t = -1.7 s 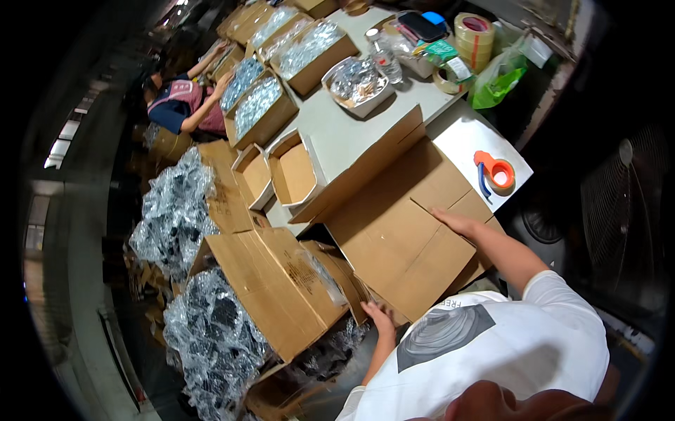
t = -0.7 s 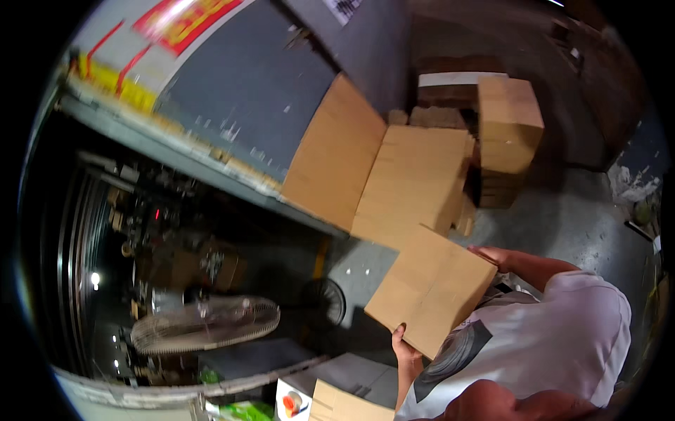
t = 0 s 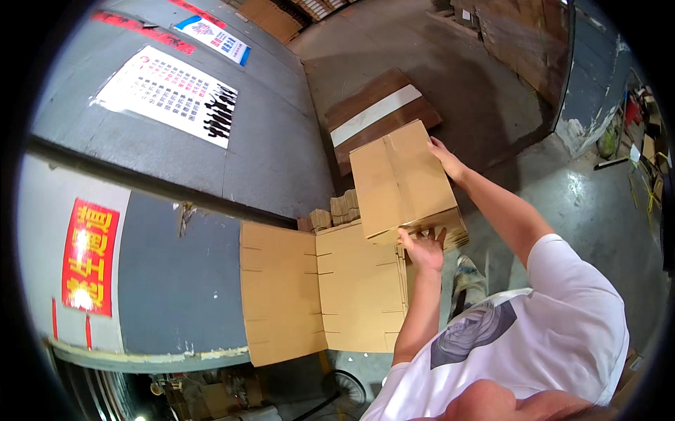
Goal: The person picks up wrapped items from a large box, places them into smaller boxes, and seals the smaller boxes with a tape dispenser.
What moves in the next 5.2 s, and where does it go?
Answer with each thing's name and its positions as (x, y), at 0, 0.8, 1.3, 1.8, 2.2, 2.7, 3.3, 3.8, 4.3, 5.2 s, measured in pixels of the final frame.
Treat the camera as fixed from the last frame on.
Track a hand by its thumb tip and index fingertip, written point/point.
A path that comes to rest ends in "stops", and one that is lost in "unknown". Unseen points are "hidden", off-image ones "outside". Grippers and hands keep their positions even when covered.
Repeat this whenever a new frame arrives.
sealed cardboard box: (402, 179) (396, 244) (405, 271) (519, 219) (532, 191) (493, 211) (499, 201) (487, 197) hidden hidden
stack of sealed cardboard boxes: (447, 230) (428, 193) (423, 218) (494, 184) (496, 208) hidden hidden (494, 228) hidden hidden
left hand: (398, 230)/(408, 221) (409, 231)/(419, 228) (437, 239)/(442, 238) (467, 250)/(468, 248) (494, 248)/(494, 247) (474, 237)/(474, 239) (473, 235)/(473, 238) (582, 282)/(586, 283) (473, 386)/(470, 384) unknown
right hand: (428, 143)/(427, 139) (420, 165)/(428, 180) (432, 185)/(434, 195) (492, 170)/(494, 179) (515, 177)/(518, 185) (492, 181)/(495, 187) (493, 182)/(497, 186) (524, 172)/(528, 168) (465, 282)/(468, 280) outside

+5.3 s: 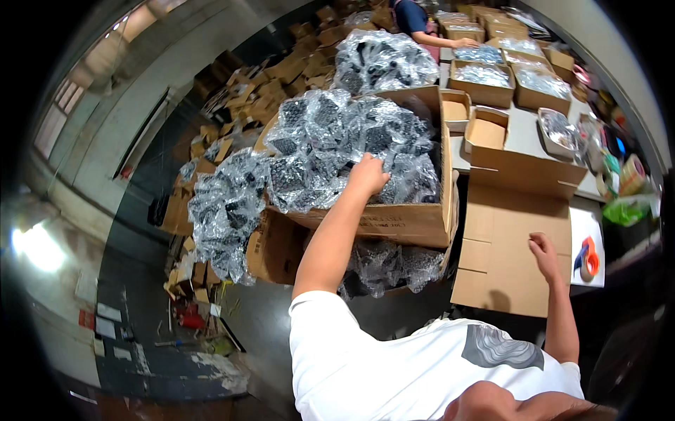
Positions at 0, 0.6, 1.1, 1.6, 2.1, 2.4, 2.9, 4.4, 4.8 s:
bubble-wrapped black part: (378, 166) (448, 139) (512, 198) (518, 191) (518, 191) (518, 191) (518, 191) hidden hidden
bubble-wrapped black part: (289, 181) (289, 181) (295, 161) (449, 109) (501, 207) (509, 198) (509, 198) hidden hidden
bubble-wrapped black part: hidden hidden hidden hidden (302, 149) (308, 147) (284, 139) (513, 208) (520, 208)
left hand: (382, 174)/(374, 168) (457, 194)/(464, 182) (308, 172)/(293, 158) (433, 181)/(426, 152) (314, 151)/(295, 148) (317, 147)/(304, 148) (255, 145)/(252, 150) (488, 232)/(477, 215) (499, 237)/(484, 220)
right hand: (531, 245)/(531, 239) (461, 170)/(448, 159) (524, 215)/(513, 191) (484, 177)/(474, 144) (507, 212)/(501, 212) (514, 216)/(518, 220) (506, 208)/(504, 206) (524, 200)/(527, 188) (563, 153)/(560, 157)

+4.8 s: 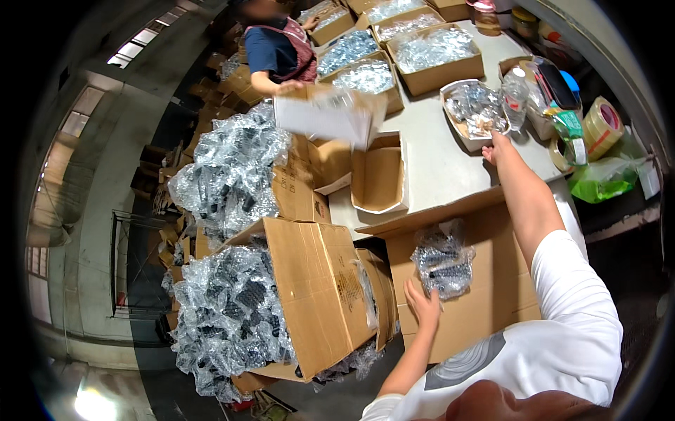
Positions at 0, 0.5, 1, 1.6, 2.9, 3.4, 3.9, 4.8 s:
fold-up cardboard box blank: (469, 284) (469, 284) (464, 276) (467, 284) (464, 294) (464, 294) (459, 275) (459, 268)
orange and blue tape dispenser: (558, 264) (558, 264) (558, 264) (558, 264) (558, 264) (558, 264) (558, 264) (547, 242)
white cardboard tray: (474, 114) (479, 116) (495, 143) (516, 249) (513, 227) (464, 134) (450, 145) (450, 145)
bunch of bagged hardware parts: (476, 107) (482, 109) (501, 142) (494, 265) (454, 284) (466, 299) stops
left hand: (435, 289)/(412, 278) (477, 333)/(487, 323) (469, 330)/(473, 322) (472, 338)/(475, 332) (478, 272)/(453, 241) (472, 289)/(470, 264) (449, 294)/(441, 287) (459, 267)/(459, 254)
right hand: (491, 127)/(488, 133) (490, 139)/(484, 136) (534, 207)/(521, 193) (512, 295)/(532, 272) (540, 269)/(557, 237) (495, 151)/(498, 153) (480, 274)/(484, 250) (532, 269)/(550, 258)

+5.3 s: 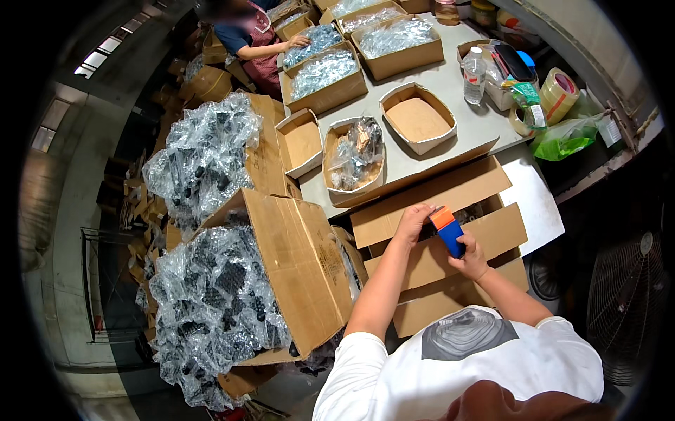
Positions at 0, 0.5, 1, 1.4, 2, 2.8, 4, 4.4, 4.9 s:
fold-up cardboard box blank: (440, 229) (451, 229) (444, 225) (449, 229) (447, 237) (437, 234) (438, 219) (428, 219) (411, 236)
orange and blue tape dispenser: (448, 230) (465, 257) (451, 239) (455, 242) (458, 235) (450, 239) (463, 272) (448, 211) (425, 233)
left hand: (433, 204)/(438, 214) (427, 180)/(434, 194) (429, 184)/(425, 184) (425, 186)/(425, 188) (441, 281)/(439, 248) (443, 259)/(435, 225) (453, 253)/(450, 220) (452, 247)/(447, 225) (421, 251)/(415, 251)
right hand: (451, 254)/(462, 238) (463, 282)/(475, 264) (450, 267)/(461, 249) (452, 266)/(462, 248) (455, 254)/(466, 231) (450, 253)/(458, 228) (469, 262)/(467, 257) (450, 234)/(447, 222) (390, 206)/(386, 192)

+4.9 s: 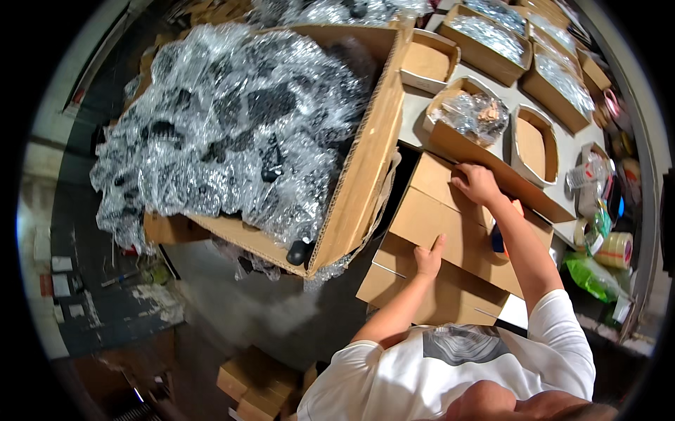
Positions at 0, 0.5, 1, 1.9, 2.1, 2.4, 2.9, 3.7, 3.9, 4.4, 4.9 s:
fold-up cardboard box blank: (459, 223) (445, 251) (442, 255) (452, 253) (453, 251) (459, 250) (473, 253) (470, 253) (472, 255) (474, 256) (471, 260)
orange and blue tape dispenser: (502, 232) (502, 232) (502, 232) (502, 232) (502, 232) (502, 232) (498, 224) (444, 239) (474, 253) (467, 248) (509, 267)
left hand: (443, 239)/(433, 233) (411, 263)/(414, 261) (402, 258)/(408, 273) (439, 227)/(421, 216) (442, 229)/(432, 223) (437, 235)/(424, 216) (436, 235)/(427, 229) (417, 217)/(422, 223) (408, 222)/(410, 225) (413, 229)/(406, 227) (440, 223)/(430, 202)
right hand: (456, 181)/(461, 167) (429, 203)/(427, 188) (423, 208)/(419, 206) (423, 196)/(422, 186) (418, 198)/(421, 195) (406, 184)/(421, 191) (477, 256)/(487, 243) (465, 260)/(459, 232) (490, 271)/(477, 244) (480, 269)/(465, 244) (504, 290)/(492, 266)

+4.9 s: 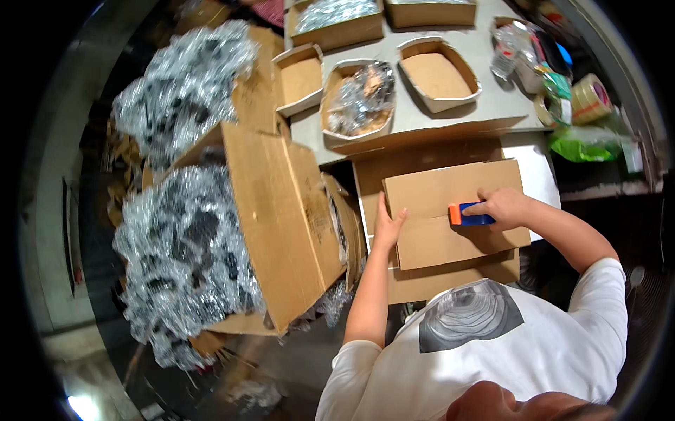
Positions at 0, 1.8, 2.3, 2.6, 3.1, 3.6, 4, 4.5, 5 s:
fold-up cardboard box blank: (454, 215) (441, 238) (445, 237) (463, 244) (460, 244) (462, 243) (456, 241) (432, 237) (457, 313)
orange and blue tape dispenser: (470, 215) (526, 212) (526, 212) (526, 212) (535, 193) (508, 197) (526, 195) (520, 224) (520, 224)
left hand: (402, 205)/(385, 192) (462, 185)/(459, 189) (462, 183)/(457, 183) (474, 212)/(475, 209) (476, 205)/(480, 202) (495, 239)/(481, 221) (493, 242)/(483, 212) (368, 239)/(383, 231) (440, 283)/(440, 283)
right hand: (495, 227)/(468, 214) (476, 221)/(472, 210) (495, 227)/(493, 235) (496, 221)/(490, 215) (518, 201)/(521, 194) (496, 202)/(505, 197) (511, 218)/(519, 210) (472, 206)/(460, 204) (483, 343)/(479, 325)

